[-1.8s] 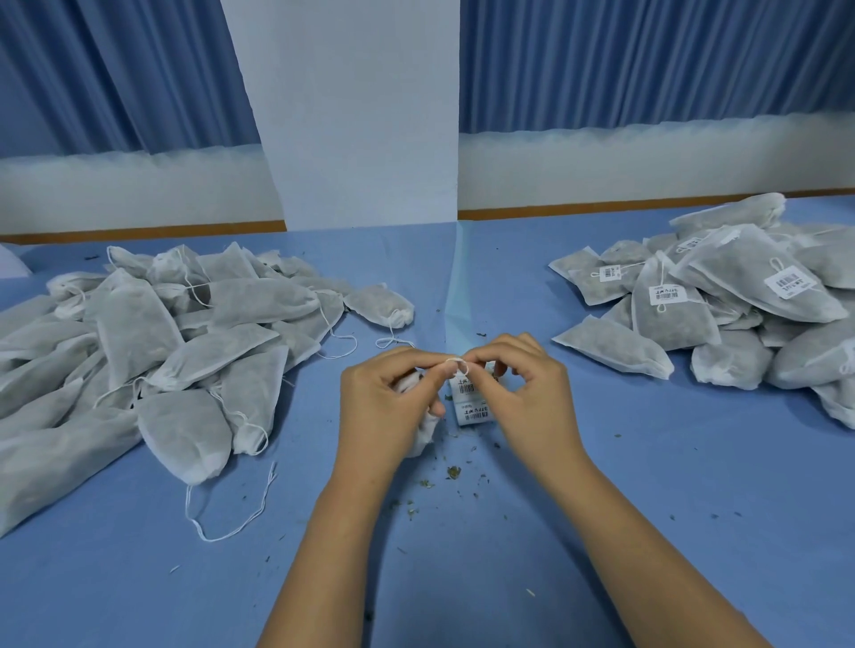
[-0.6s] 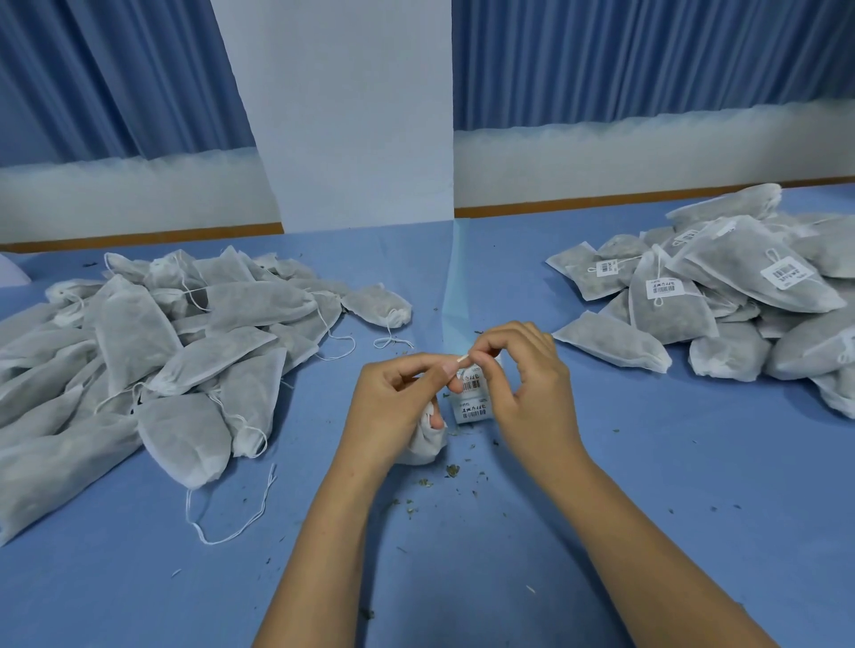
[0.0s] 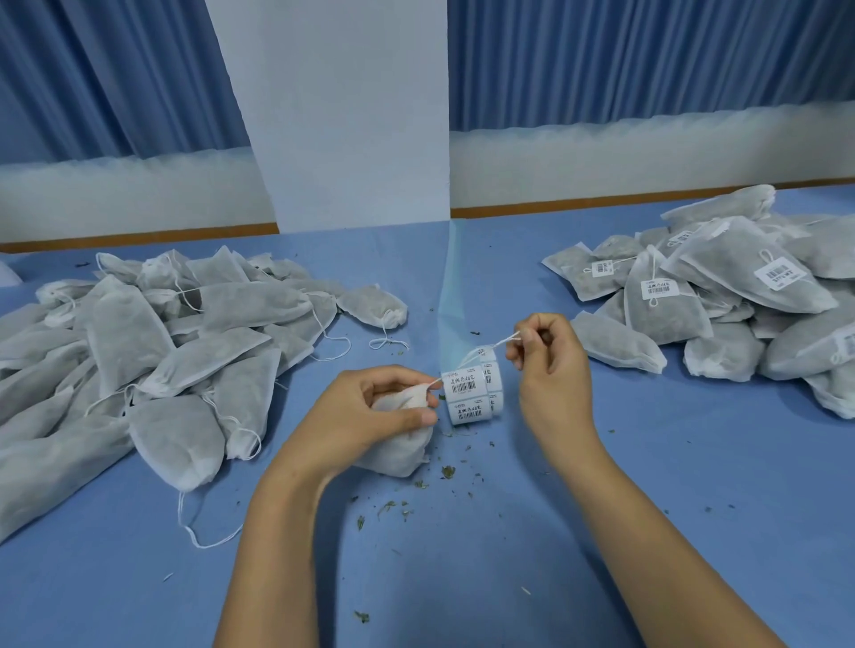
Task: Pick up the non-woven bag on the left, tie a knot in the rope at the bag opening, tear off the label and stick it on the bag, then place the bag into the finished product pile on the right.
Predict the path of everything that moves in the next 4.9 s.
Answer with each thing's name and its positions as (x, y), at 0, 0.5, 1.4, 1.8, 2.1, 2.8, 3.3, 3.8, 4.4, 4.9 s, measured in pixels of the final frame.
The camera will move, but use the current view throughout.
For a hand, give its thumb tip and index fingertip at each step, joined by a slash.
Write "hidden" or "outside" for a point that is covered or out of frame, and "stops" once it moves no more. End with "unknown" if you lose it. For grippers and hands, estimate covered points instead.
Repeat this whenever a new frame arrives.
white non-woven drawstring bag: (397, 434) (396, 433) (408, 351) (427, 365) (426, 367) (383, 374) (389, 351) (415, 359) (412, 355) (386, 359)
white barcode label: hidden hidden hidden (474, 364) (467, 367) (367, 325) (440, 340) (462, 368) (461, 370) (445, 353)
left hand: (436, 417)/(441, 390) (388, 362)/(379, 388) (418, 368)/(440, 372) (468, 388)/(460, 353) (457, 376)/(455, 356) (352, 329)/(356, 320) (416, 343)/(416, 326) (448, 363)/(436, 334) (448, 369)/(430, 330) (399, 355)/(410, 312)
right hand: (526, 330)/(516, 332) (421, 393)/(423, 403) (467, 398)/(486, 364) (464, 374)/(481, 357) (461, 384)/(479, 360) (480, 350)/(493, 352) (508, 322)/(501, 358) (479, 354)/(476, 372) (478, 362)/(478, 379) (455, 352)/(464, 364)

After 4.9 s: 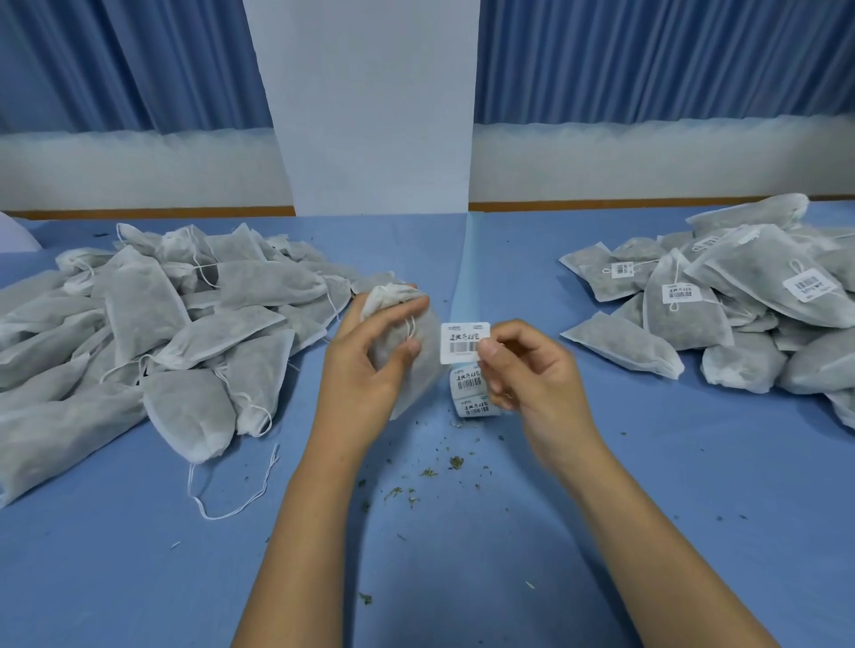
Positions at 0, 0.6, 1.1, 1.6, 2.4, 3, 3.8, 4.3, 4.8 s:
white non-woven drawstring bag: (403, 345) (418, 343) (410, 345) (454, 314) outside stops
roll of barcode labels: (476, 390) (476, 390) (476, 390) (476, 390) (476, 390) (523, 390) stops
white barcode label: (465, 342) (440, 349) (431, 338) (466, 294) outside hidden hidden hidden hidden
left hand: (416, 342)/(431, 299) (444, 359)/(452, 307) (422, 324)/(410, 253) (459, 253)/(417, 230) (678, 311)/(628, 277) (452, 371)/(421, 364) (473, 362)/(479, 346) (484, 374)/(482, 341) (514, 407)/(507, 354)
right hand: (474, 342)/(483, 355) (443, 344)/(451, 362) (425, 333)/(435, 317) (469, 264)/(476, 307) (778, 319)/(768, 314) (569, 413)/(550, 398) (504, 385)/(504, 384) (513, 374)/(515, 361) (520, 347)/(523, 353)

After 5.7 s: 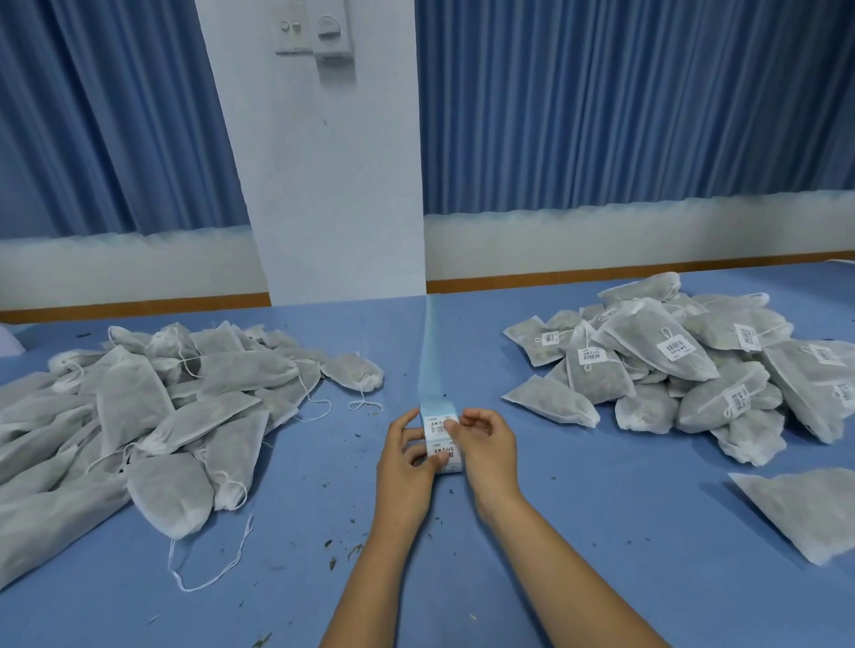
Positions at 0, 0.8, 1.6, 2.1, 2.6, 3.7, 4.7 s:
white non-woven drawstring bag: (353, 371) (353, 371) (368, 401) (369, 408) (363, 455) (379, 471) (374, 482)
left hand: (440, 458)/(424, 410) (377, 412)/(372, 398) (391, 414)/(393, 407) (413, 436)/(416, 440) (360, 402)/(370, 415) (395, 409)/(403, 416) (404, 415)/(406, 422)
right hand: (448, 424)/(458, 414) (443, 411)/(452, 411) (406, 422)/(416, 402) (423, 407)/(420, 416) (464, 381)/(460, 384) (414, 427)/(410, 429) (451, 394)/(449, 403)

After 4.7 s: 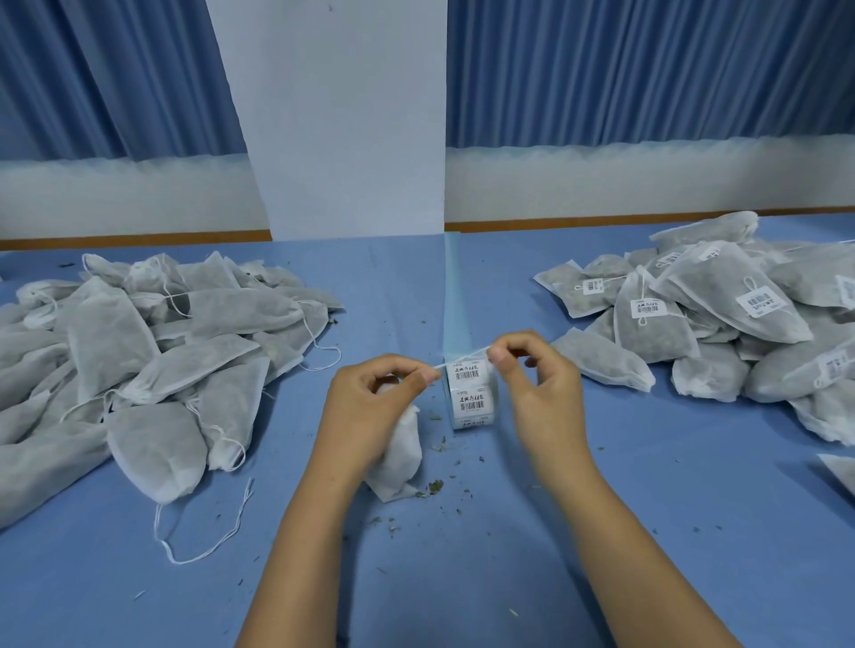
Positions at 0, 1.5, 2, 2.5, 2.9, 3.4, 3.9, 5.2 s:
white non-woven drawstring bag: (397, 452) (408, 373) (377, 367) (430, 368) (419, 372) (381, 388) (386, 364) (421, 404)
white barcode label: hidden hidden (464, 371) (464, 371) (456, 375) (394, 344) (441, 364) (445, 370)
left hand: (432, 371)/(435, 380) (427, 375)/(408, 331) (385, 351)/(328, 335) (459, 391)/(458, 366) (448, 392)/(445, 372) (383, 341)/(386, 340) (425, 361)/(418, 342) (429, 373)/(414, 305)
right hand: (492, 347)/(491, 359) (432, 391)/(431, 396) (467, 365)/(478, 350) (466, 386)/(476, 374) (452, 387)/(473, 378) (469, 366)/(492, 383) (487, 338)/(483, 380) (459, 368)/(453, 380)

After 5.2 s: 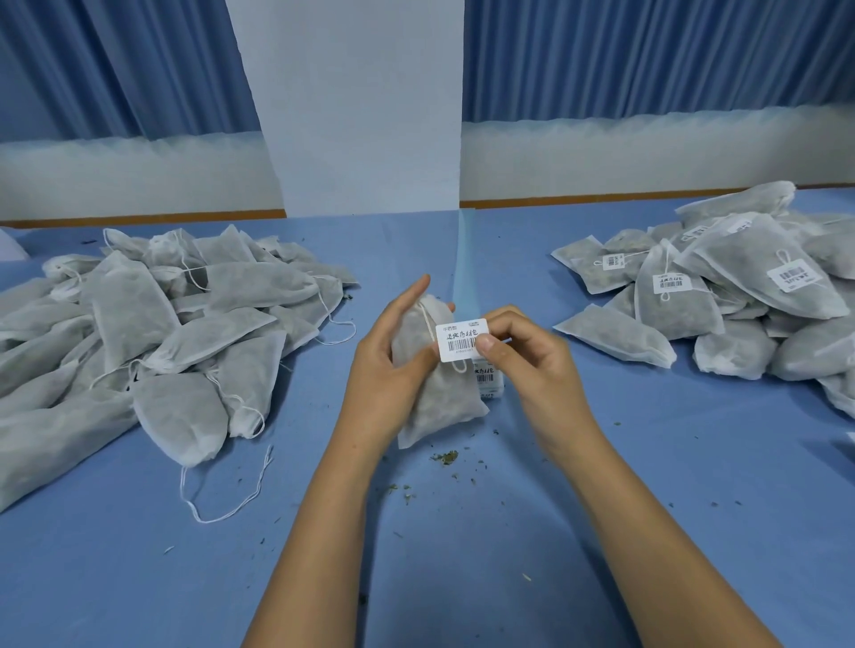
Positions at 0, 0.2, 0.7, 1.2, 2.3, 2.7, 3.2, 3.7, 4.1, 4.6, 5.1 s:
white non-woven drawstring bag: (437, 374) (441, 376) (447, 371) (451, 377) (476, 356) (604, 358) (730, 236) (809, 242) stops
white barcode label: (462, 339) (456, 351) (463, 349) (465, 359) (498, 341) (672, 335) (830, 191) outside hidden hidden hidden
white non-woven drawstring bag: (250, 378) (250, 378) (250, 378) (250, 378) (250, 378) (250, 378) (250, 378) (250, 378) (250, 378) (250, 378) (351, 366)
white non-woven drawstring bag: (180, 417) (180, 417) (180, 417) (180, 417) (180, 417) (180, 417) (180, 417) (180, 417) (180, 417) (175, 404) (288, 386)
left hand: (445, 344)/(430, 276) (463, 346)/(440, 279) (455, 382)/(458, 284) (454, 351)/(461, 290) (471, 304)/(441, 259) (621, 314)/(594, 316) (660, 304)/(673, 306) (673, 329)/(660, 315) (419, 370)/(455, 370) (228, 428)/(232, 408) (365, 416)/(333, 372)
right hand: (476, 339)/(469, 351) (465, 343)/(461, 358) (463, 348)/(472, 361) (458, 349)/(481, 365) (496, 345)/(497, 346) (655, 348)/(656, 351) (777, 289)/(776, 290) (639, 343)/(635, 340) (428, 390)/(404, 384) (253, 425)/(271, 415) (378, 388)/(377, 417)

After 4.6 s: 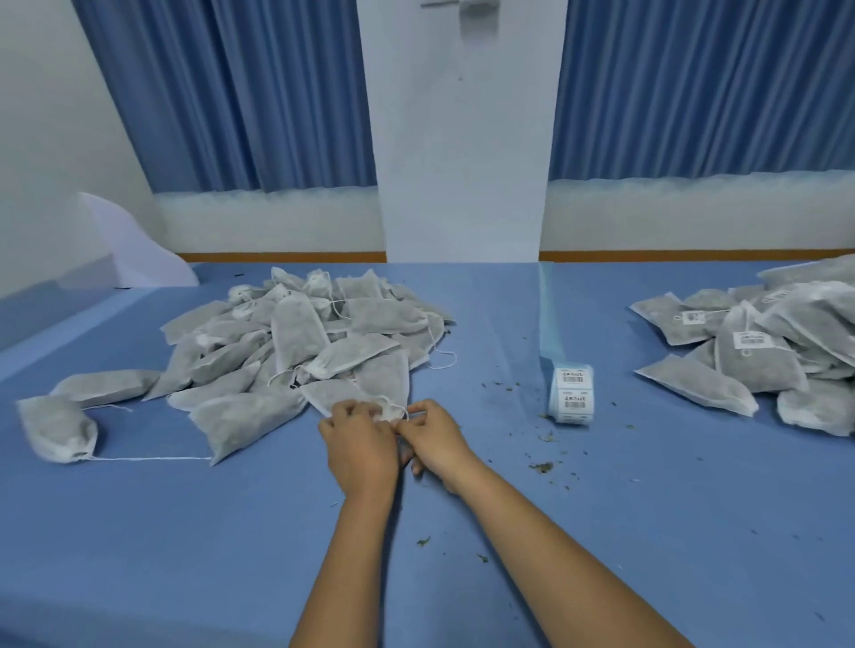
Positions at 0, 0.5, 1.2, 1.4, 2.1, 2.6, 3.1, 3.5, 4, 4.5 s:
white non-woven drawstring bag: (383, 378) (465, 385) (529, 405) (527, 409) (532, 432) (541, 416) (544, 421) (548, 426) (548, 428) (541, 435)
white non-woven drawstring bag: (337, 399) (422, 395) (451, 403) stops
left hand: (372, 423)/(372, 409) (478, 425)/(451, 389) (557, 373)/(552, 377) (548, 375)/(548, 386) (557, 397)/(566, 397) (544, 369)/(553, 373) (541, 370)/(549, 377) (546, 376)/(557, 383) (546, 376)/(559, 382) (560, 377)/(566, 381)
right hand: (393, 422)/(403, 417) (489, 405)/(489, 427) (594, 348)/(586, 349) (612, 343)/(604, 342) (574, 375)/(571, 382) (566, 379)/(567, 386) (578, 373)/(564, 369) (557, 376)/(564, 380) (561, 373)/(565, 376) (610, 356)/(608, 361)

